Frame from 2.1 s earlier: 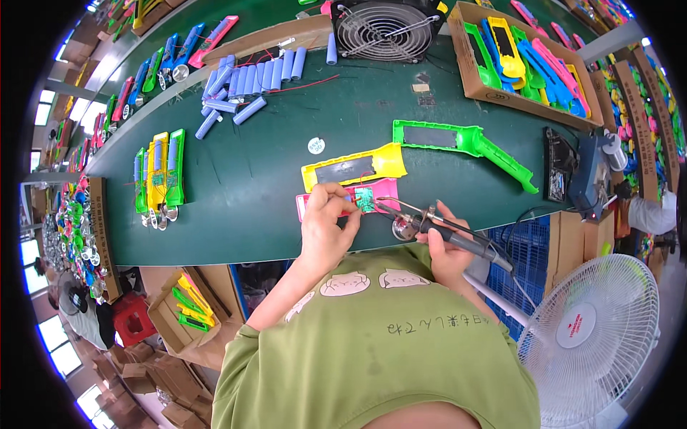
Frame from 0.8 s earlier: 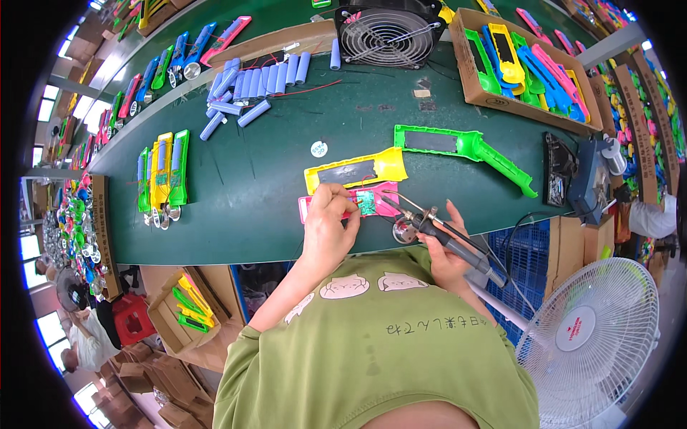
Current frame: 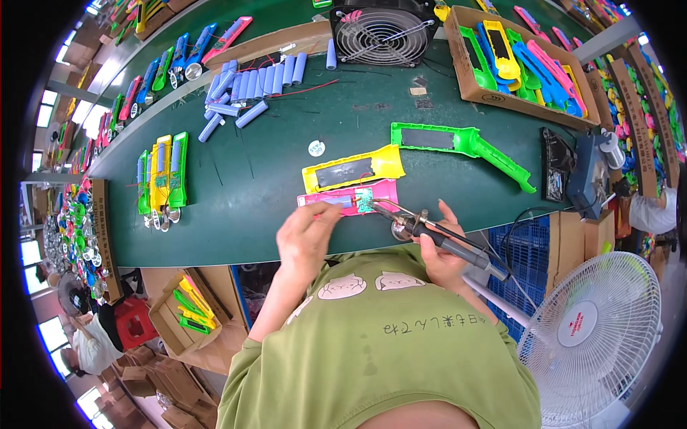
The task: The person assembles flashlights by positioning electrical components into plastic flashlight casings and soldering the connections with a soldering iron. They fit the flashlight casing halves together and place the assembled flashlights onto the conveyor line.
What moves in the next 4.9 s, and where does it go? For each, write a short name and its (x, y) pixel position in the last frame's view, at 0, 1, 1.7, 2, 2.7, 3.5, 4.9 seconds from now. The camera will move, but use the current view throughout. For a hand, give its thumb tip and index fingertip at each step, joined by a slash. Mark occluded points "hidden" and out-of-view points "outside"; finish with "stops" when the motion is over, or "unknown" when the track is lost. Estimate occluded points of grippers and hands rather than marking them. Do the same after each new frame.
soldering iron: (442, 238) (442, 235) (473, 217) (462, 170) (471, 152) (438, 182) (432, 175)
yellow casing half with solar panel: (353, 169) (353, 169) (353, 169) (351, 168) (274, 106) (257, 3) (257, 3)
pink flashlight body with circuit board: (348, 199) (348, 199) (356, 197) (348, 201) (294, 129) (269, 4) (269, 4)
green casing half with solar panel: (435, 137) (435, 137) (435, 137) (432, 138) (421, 137) (405, 158) (403, 145)
blue flashlight body with circuit board: (202, 44) (202, 44) (202, 44) (202, 44) (202, 44) hidden (338, 218)
left hand: (330, 217)/(331, 206) (357, 220)/(361, 212) (347, 211)/(350, 199) (300, 176)/(308, 162) (261, 158)/(229, 149) (233, 25)/(225, 23) (305, 226)/(295, 222)
right hand: (419, 236)/(426, 225) (418, 233)/(425, 224) (460, 214)/(464, 203) (461, 171)/(463, 153) (450, 156)/(459, 131) (433, 186)/(435, 163) (438, 175)/(430, 154)

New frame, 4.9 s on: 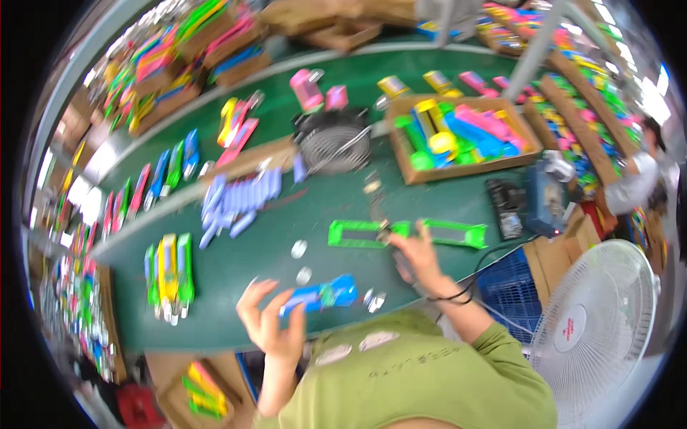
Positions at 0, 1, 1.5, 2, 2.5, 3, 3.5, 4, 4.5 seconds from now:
soldering iron: (397, 252) (400, 250) (393, 290) (389, 273) (390, 272) (391, 273) (398, 269) (404, 279) (393, 281)
green casing half with solar panel: (368, 234) (368, 233) (355, 281) stops
blue flashlight body with circuit board: (319, 296) (318, 296) (331, 306) stops
left hand: (298, 307)/(289, 303) (342, 288)/(339, 283) (308, 277)/(308, 275) (318, 283)/(322, 282) stops
right hand: (403, 252)/(391, 236) (400, 252)/(394, 237) (388, 295)/(383, 281) (382, 272)/(382, 269) (376, 274)/(376, 270) (375, 277)/(374, 272) (378, 278)/(377, 271) (389, 282)/(392, 264) (380, 290)/(384, 264)

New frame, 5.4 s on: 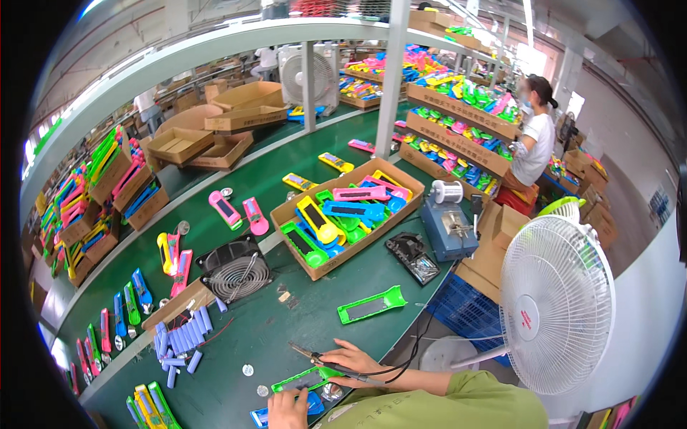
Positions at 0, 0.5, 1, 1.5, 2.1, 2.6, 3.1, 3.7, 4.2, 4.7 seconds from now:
soldering iron: (337, 367) (332, 364) (340, 366) (335, 366) (352, 348) (352, 351) (348, 378) (325, 384) (324, 369) (326, 370)
green casing half with solar panel: (305, 381) (305, 380) (308, 379) (292, 381) (294, 381) (294, 381) (290, 380) (289, 380) (287, 371) (284, 369)
blue flashlight body with circuit board: (288, 410) (301, 403) (287, 410) (302, 402) (302, 402) (302, 402) (302, 402) (302, 402) (299, 391) (297, 391)
left hand: (301, 407)/(303, 391) (298, 403)/(288, 392) (299, 408)/(304, 396) (302, 385)/(303, 383) (299, 381)/(300, 382) (298, 383)/(298, 382) (293, 382)/(294, 384) (294, 383)/(294, 383) (296, 410)/(299, 397) (307, 392)/(306, 389)
right hand: (332, 379)/(322, 358) (330, 378)/(320, 356) (340, 379)/(326, 357) (335, 375)/(322, 360) (344, 353)/(342, 348) (343, 358)/(341, 353) (336, 390)/(326, 373) (328, 404)/(310, 374) (327, 388)/(308, 360) (324, 387)/(307, 359)

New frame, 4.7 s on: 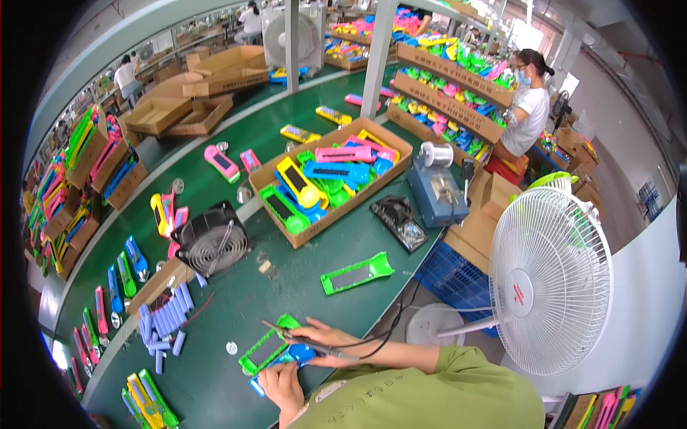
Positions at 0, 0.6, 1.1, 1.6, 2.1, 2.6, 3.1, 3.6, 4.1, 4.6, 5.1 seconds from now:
soldering iron: (311, 344) (362, 341) (357, 343) (356, 338) (358, 342) (352, 343) (362, 341) (360, 344) (361, 344) (370, 330) (397, 265)
left hand: (293, 369)/(291, 366) (294, 371)/(289, 370) (292, 371)/(288, 371) (292, 371)/(288, 371) (285, 373)/(280, 372) (259, 410)/(254, 401) (293, 379)/(289, 368) (297, 381)/(294, 369) (297, 382)/(294, 370) (298, 380)/(295, 369) (249, 364)/(247, 351)
right hand: (310, 362)/(291, 333) (349, 352)/(347, 341) (343, 352)/(341, 342) (346, 347)/(342, 337) (335, 353)/(335, 341) (331, 355)/(330, 344) (350, 350)/(346, 337) (348, 354)/(344, 341) (345, 355)/(341, 343) (357, 337)/(354, 322) (379, 278)/(382, 252)

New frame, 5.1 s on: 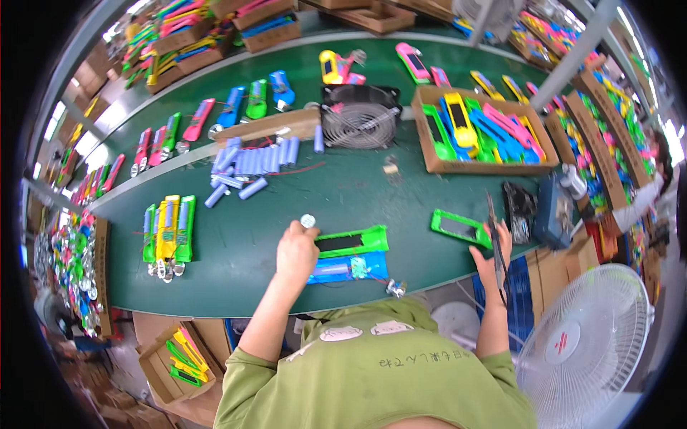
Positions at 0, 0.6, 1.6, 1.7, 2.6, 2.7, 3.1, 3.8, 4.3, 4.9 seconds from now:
soldering iron: (497, 247) (478, 241) (476, 238) (478, 236) (511, 166) (519, 173) (425, 254) (395, 249) (392, 249) (398, 247)
green casing half with solar panel: (346, 242) (314, 207) (266, 78) stops
green casing half with solar panel: (463, 228) (440, 216) (446, 214) stops
blue flashlight body with circuit board: (346, 268) (318, 220) (275, 80) stops
green flashlight body with circuit board: (257, 99) (257, 99) (272, 99) (273, 98) (328, 275) stops
blue casing half with solar panel: (497, 134) (497, 134) (497, 134) (497, 134) (492, 131) (494, 139) (389, 229) (361, 251) stops
left hand: (308, 247)/(315, 234) (290, 246)/(268, 228) (271, 105)/(281, 99) (272, 103)/(282, 95) (357, 302)/(370, 272) (358, 291)/(366, 275) (324, 255)/(328, 246) (319, 245)/(325, 244) stops
right hand: (474, 247)/(494, 226) (455, 241)/(474, 214) (462, 242)/(480, 224) (463, 242)/(482, 225) (507, 152)/(515, 138) (512, 166)/(521, 153) (417, 252)/(424, 235) (391, 249)/(391, 243) (384, 248)/(384, 244) (391, 247)/(390, 242)

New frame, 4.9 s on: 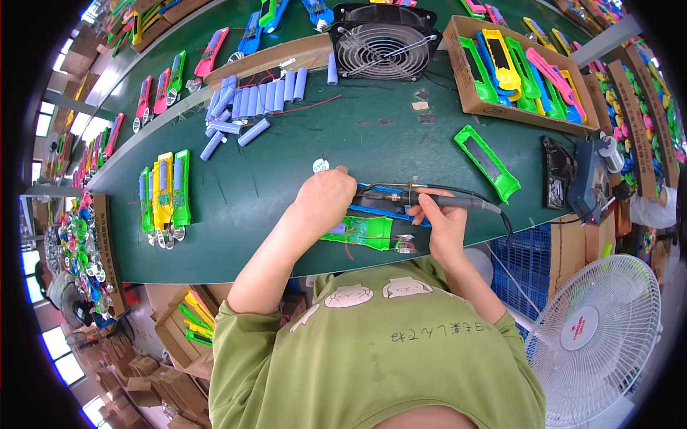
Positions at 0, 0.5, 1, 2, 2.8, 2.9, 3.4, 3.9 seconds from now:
soldering iron: (427, 199) (457, 221) (445, 217) (455, 212) (454, 223) (447, 238) (397, 231) (431, 209)
green flashlight body with circuit board: (350, 231) (350, 231) (342, 228) (349, 228) (349, 228) (349, 228) (349, 228) (365, 211)
blue casing half with solar panel: (386, 202) (389, 204) (385, 201) (365, 201) (360, 202) (359, 203) (363, 197) (374, 179)
left hand: (332, 196)/(339, 196) (329, 196)/(337, 196) (364, 227)/(375, 214) (373, 204)/(374, 204) (369, 204)/(368, 205) (367, 204)/(367, 205) (363, 210)/(366, 204) (372, 228)/(378, 222)
right hand: (420, 199)/(418, 192) (435, 224)/(450, 199) (425, 228)/(440, 199) (447, 213)/(451, 200) (438, 226)/(440, 212) (421, 236)/(426, 216) (382, 251)/(395, 207) (407, 227)/(421, 190)

